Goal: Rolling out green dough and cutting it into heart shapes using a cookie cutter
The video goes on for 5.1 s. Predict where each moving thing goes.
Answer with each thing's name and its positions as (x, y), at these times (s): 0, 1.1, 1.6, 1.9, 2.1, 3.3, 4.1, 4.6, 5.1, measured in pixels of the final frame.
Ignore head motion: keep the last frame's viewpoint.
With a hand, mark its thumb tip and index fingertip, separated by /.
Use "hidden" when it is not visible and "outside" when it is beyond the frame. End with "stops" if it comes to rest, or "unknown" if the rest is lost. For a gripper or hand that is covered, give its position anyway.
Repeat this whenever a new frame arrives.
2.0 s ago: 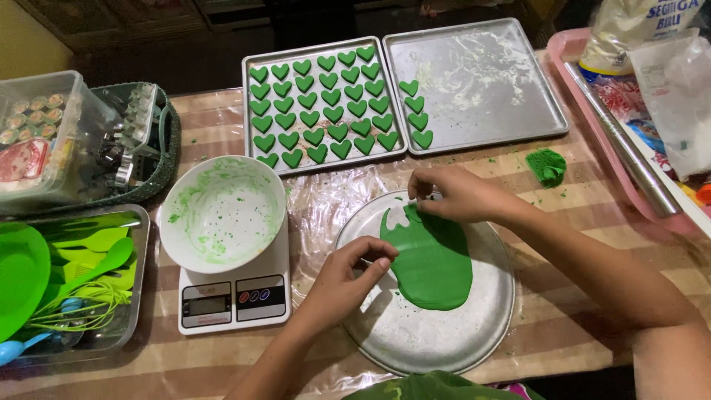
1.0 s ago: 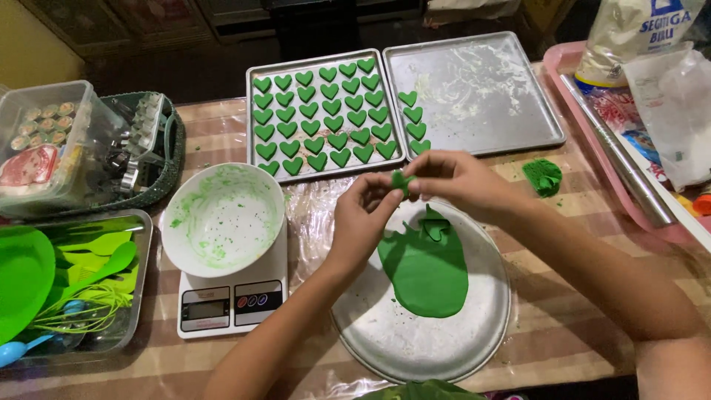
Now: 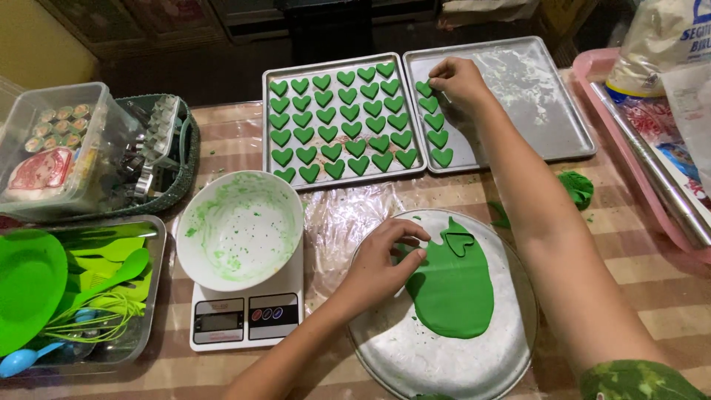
green dough heart: hidden hidden hidden hidden hidden hidden (458, 243) (470, 221) (460, 231)
heart-shaped cookie cutter: (458, 243) (458, 243) (458, 243) (458, 243) (458, 243) (474, 245) (435, 270) stops
left hand: (420, 252)/(427, 240) (425, 251)/(435, 238) (451, 230)/(457, 226) (457, 229)/(455, 224) (455, 218)/(452, 215) (459, 228)/(460, 229) (419, 254)/(420, 248) (467, 256)/(450, 221) (457, 229)/(453, 208)
right hand: (430, 81)/(431, 78) (446, 121)/(437, 118) (479, 242)/(482, 234) (475, 237)/(475, 229) (474, 238)/(473, 227) (495, 225)/(493, 220) (466, 245)/(466, 234) (476, 220)/(463, 210) (468, 229)/(453, 204)

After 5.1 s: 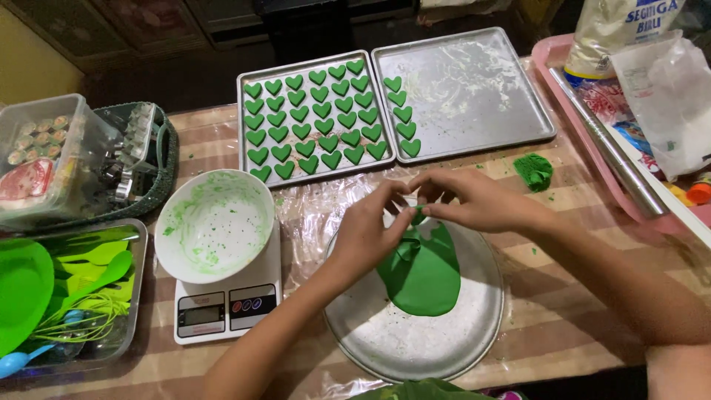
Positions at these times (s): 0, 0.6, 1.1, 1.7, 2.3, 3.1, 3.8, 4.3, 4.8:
green dough heart: (417, 214) (391, 59) (389, 72) (389, 73) (391, 72) (391, 72) (390, 71) (381, 72) (381, 72)
left hand: (413, 213)/(409, 194) (355, 261)/(358, 253) (355, 264)/(359, 258) (357, 265)/(361, 261) (358, 266)/(361, 262) (360, 268)/(363, 264) (361, 266)/(364, 263) (355, 262)/(358, 258) (374, 253)/(384, 236)
right hand: (424, 213)/(410, 190) (396, 63)/(397, 56) (398, 69)/(397, 69) (408, 71)/(410, 73) (404, 71)/(402, 73) (407, 70)/(395, 56) (399, 69)/(396, 59) (414, 114)/(404, 115) (420, 260)/(418, 239)

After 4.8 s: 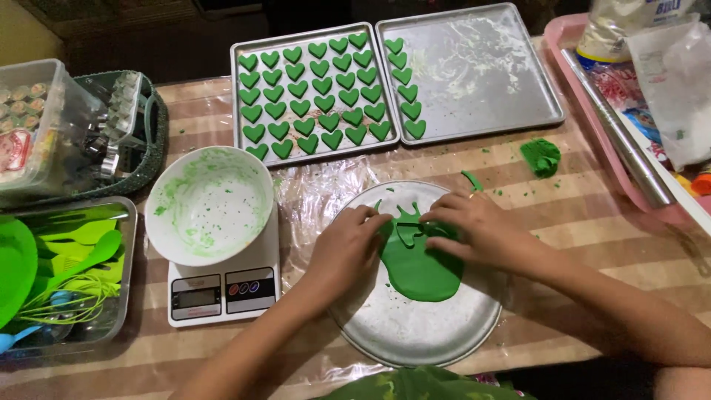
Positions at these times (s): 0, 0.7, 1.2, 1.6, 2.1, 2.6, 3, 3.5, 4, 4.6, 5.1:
heart-shaped cookie cutter: (410, 233) (380, 232) stops
left hand: (380, 238)/(390, 221) (358, 227)/(362, 213) (364, 237)/(369, 224) (366, 235)/(367, 227) (364, 237)/(371, 234) (367, 242)/(372, 240) (372, 241)/(374, 241) (361, 232)/(365, 224) (354, 230)/(357, 223) (371, 231)/(368, 226) (374, 225)/(366, 231)
right hand: (427, 246)/(425, 224) (391, 245)/(392, 219) (389, 244)/(386, 221) (389, 243)/(387, 220) (389, 239)/(389, 221) (388, 241)/(392, 228) (389, 241)/(394, 228) (380, 227)/(384, 225) (373, 223)/(379, 220) (381, 225)/(382, 216) (390, 221)/(390, 215)

